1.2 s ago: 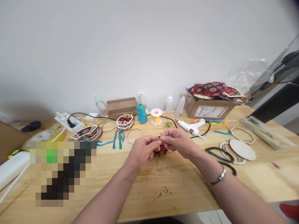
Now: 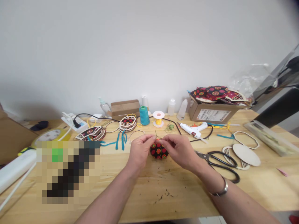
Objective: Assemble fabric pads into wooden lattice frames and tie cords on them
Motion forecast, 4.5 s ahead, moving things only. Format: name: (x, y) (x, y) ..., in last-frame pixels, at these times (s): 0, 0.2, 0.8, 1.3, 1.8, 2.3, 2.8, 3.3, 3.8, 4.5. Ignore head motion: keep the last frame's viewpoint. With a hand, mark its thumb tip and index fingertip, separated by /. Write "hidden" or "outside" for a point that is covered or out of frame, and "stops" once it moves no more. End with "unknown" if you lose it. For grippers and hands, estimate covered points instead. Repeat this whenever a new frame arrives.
left hand: (157, 136)/(157, 138) (157, 136)/(157, 139) (161, 138)/(160, 140) (165, 141)/(164, 142) (165, 140)/(165, 143) (164, 140)/(164, 143) (164, 141)/(164, 144) (161, 141)/(161, 144) (165, 146)/(163, 148) (164, 142)/(164, 145)
right hand: (160, 141)/(161, 147) (160, 149)/(158, 150) (161, 137)/(162, 136) (161, 137)/(164, 140) (163, 136)/(166, 141) (163, 135)/(166, 143) (163, 139)/(166, 141) (167, 135)/(167, 138) (163, 135)/(168, 141) (161, 139)/(164, 143)

